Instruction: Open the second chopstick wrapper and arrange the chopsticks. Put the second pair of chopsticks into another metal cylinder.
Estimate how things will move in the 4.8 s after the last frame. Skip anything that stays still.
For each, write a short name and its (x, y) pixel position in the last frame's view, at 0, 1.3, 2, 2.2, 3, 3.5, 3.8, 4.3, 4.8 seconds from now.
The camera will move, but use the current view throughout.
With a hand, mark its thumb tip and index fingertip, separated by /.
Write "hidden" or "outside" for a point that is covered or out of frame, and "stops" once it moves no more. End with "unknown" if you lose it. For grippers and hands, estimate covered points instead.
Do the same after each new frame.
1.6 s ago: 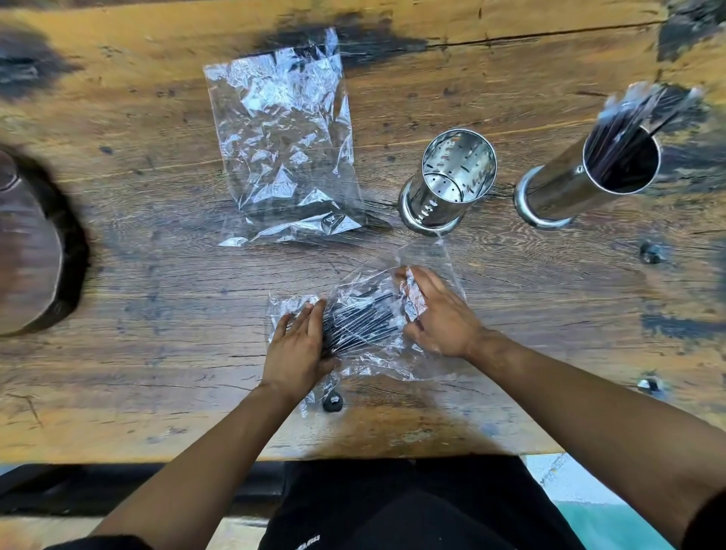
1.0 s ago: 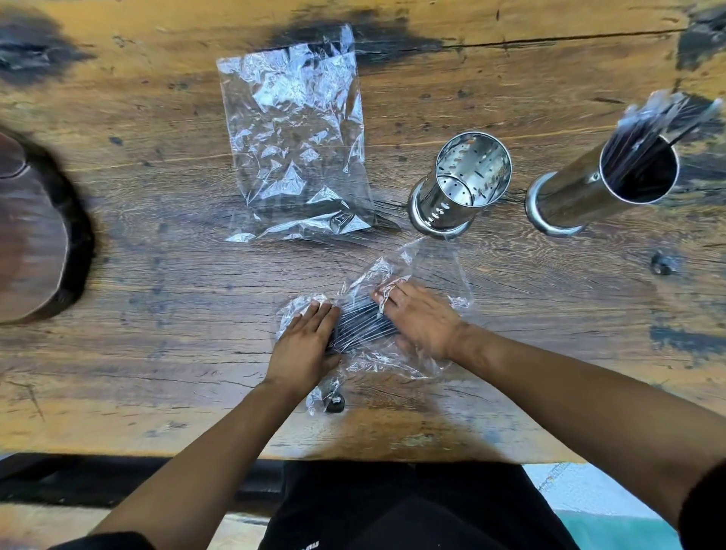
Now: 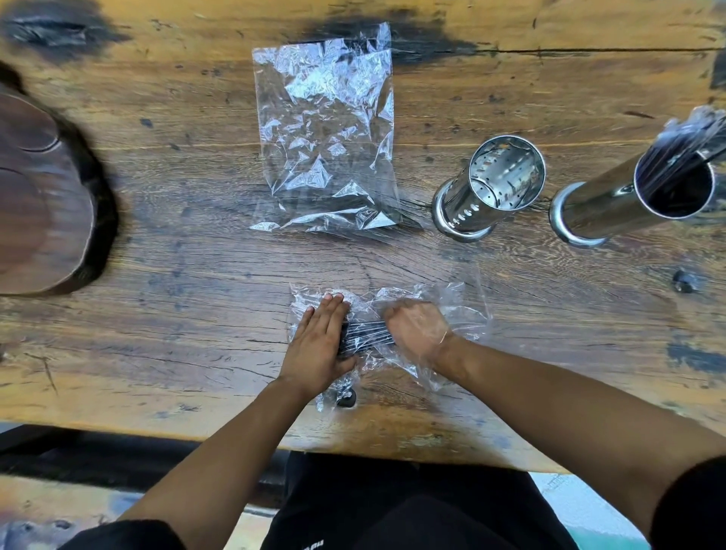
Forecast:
bundle of black chopsticks: (369, 336) (383, 334) (427, 330) (451, 317) (479, 324) (460, 316) (447, 310) (464, 315) (575, 147)
crinkled clear plastic wrapper: (380, 335) (377, 333) (355, 324) (348, 330) (352, 316) (340, 315) (334, 315) (330, 320) (334, 323)
left hand: (361, 356)/(344, 301) (366, 359)/(346, 300) (347, 367)/(309, 295) (344, 384)/(299, 298) (381, 349)/(354, 296) (384, 346)/(365, 294) (379, 344)/(360, 293) (375, 345)/(354, 291) (373, 322)/(358, 301)
right hand: (402, 315)/(400, 325) (426, 324)/(406, 312) (464, 327)/(458, 314) (480, 326)/(473, 307) (473, 358)/(512, 328) (442, 354)/(479, 288) (440, 344)/(468, 289) (461, 328)/(470, 316) (510, 175)/(517, 175)

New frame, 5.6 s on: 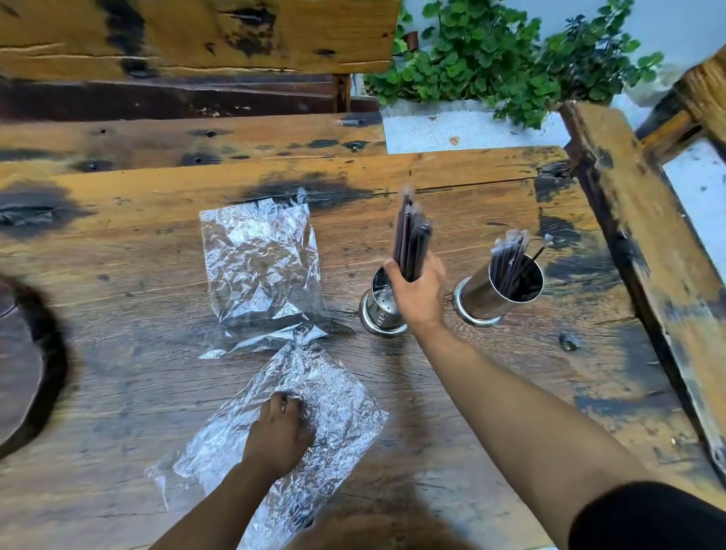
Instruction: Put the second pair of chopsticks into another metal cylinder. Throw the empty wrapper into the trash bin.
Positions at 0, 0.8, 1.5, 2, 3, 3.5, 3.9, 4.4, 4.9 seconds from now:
bundle of black chopsticks: (411, 249) (399, 281) (399, 281) (399, 281) (399, 281) (399, 281) (399, 281) (399, 281) hidden
crinkled clear plastic wrapper: (284, 437) (283, 444) (312, 447) (334, 432) (335, 409) (404, 469) (490, 497) outside outside
glossy clear plastic wrapper: (263, 274) (263, 274) (263, 274) (263, 274) (259, 277) (285, 393) (377, 475) (579, 491) outside
left hand: (311, 426)/(300, 404) (309, 426)/(301, 405) (307, 428)/(296, 405) (257, 333)/(251, 330) (287, 309)/(277, 290) (301, 424)/(307, 406) (394, 480)/(391, 459) (605, 510)/(586, 477) outside
right hand: (387, 261)/(394, 259) (385, 306)/(433, 264) (346, 449)/(376, 461) (386, 416)/(415, 406) (362, 426)/(365, 399) (437, 463)/(436, 431) (525, 485)/(527, 458) outside outside

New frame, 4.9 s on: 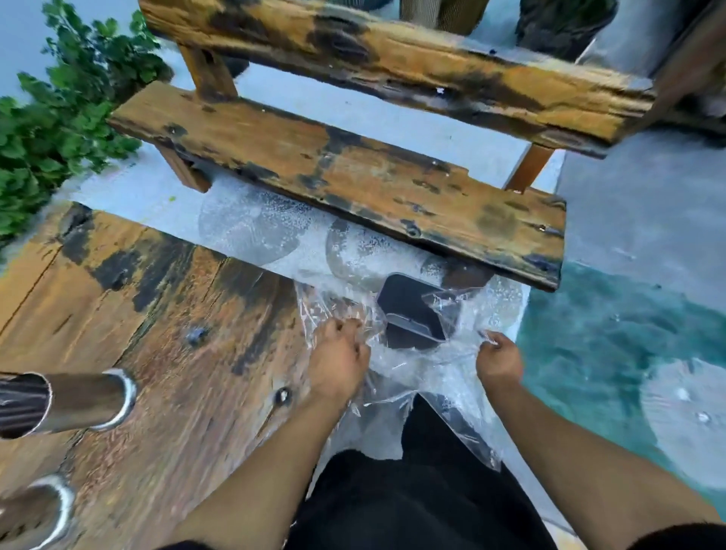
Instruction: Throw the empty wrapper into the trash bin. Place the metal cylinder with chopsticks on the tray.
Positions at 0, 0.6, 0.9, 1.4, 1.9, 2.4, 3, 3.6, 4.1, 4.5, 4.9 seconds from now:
crinkled clear plastic wrapper: (442, 369) (443, 313) (419, 301) (429, 328) (427, 312) (427, 312) (427, 312) (427, 312) hidden hidden hidden
glossy clear plastic wrapper: (343, 346) (403, 284) (394, 276) (387, 282) (408, 305) (412, 326) (410, 310) (410, 310) hidden hidden hidden
left hand: (363, 336)/(358, 322) (404, 277)/(405, 269) (393, 275)/(395, 267) (385, 294)/(393, 284) (407, 314)/(420, 305) (417, 325)/(419, 317) (423, 319)/(414, 322) (379, 375)/(373, 396) (274, 523)/(284, 533) outside outside
right hand: (490, 344)/(482, 334) (475, 303)/(466, 298) (437, 305)/(430, 302) (416, 319)/(410, 317) (444, 315)/(438, 306) (468, 331)/(466, 329) (465, 336)/(462, 340) (437, 377)/(443, 386) (354, 452)/(362, 458) (235, 505)/(243, 509) (225, 452)/(234, 435)

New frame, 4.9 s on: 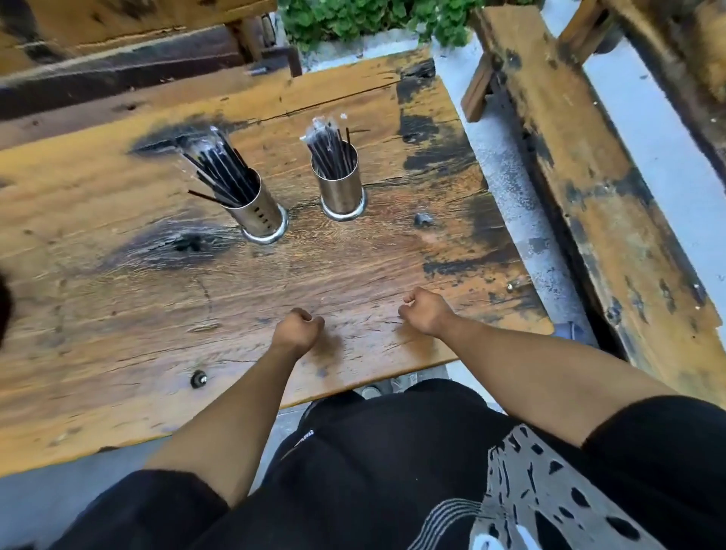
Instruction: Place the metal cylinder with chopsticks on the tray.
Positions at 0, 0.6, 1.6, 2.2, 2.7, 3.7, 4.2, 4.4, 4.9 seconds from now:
bundle of black chopsticks: (229, 176) (229, 176) (233, 166) (179, 229) (39, 324) outside outside outside outside
perforated metal cylinder: (255, 211) (255, 211) (257, 208) (222, 265) (119, 335) outside outside outside outside
smooth metal cylinder with wrapped chopsticks: (340, 185) (340, 185) (339, 182) (303, 222) (195, 286) outside outside outside outside
left hand: (321, 317)/(311, 322) (269, 243)/(235, 244) (271, 204)/(242, 198) (238, 257)/(199, 253) (115, 335)/(76, 338) outside outside outside outside
right hand: (400, 307)/(407, 304) (343, 230)/(373, 211) (322, 199)/(349, 169) (289, 245)/(308, 206) (174, 318)/(194, 270) outside outside outside outside

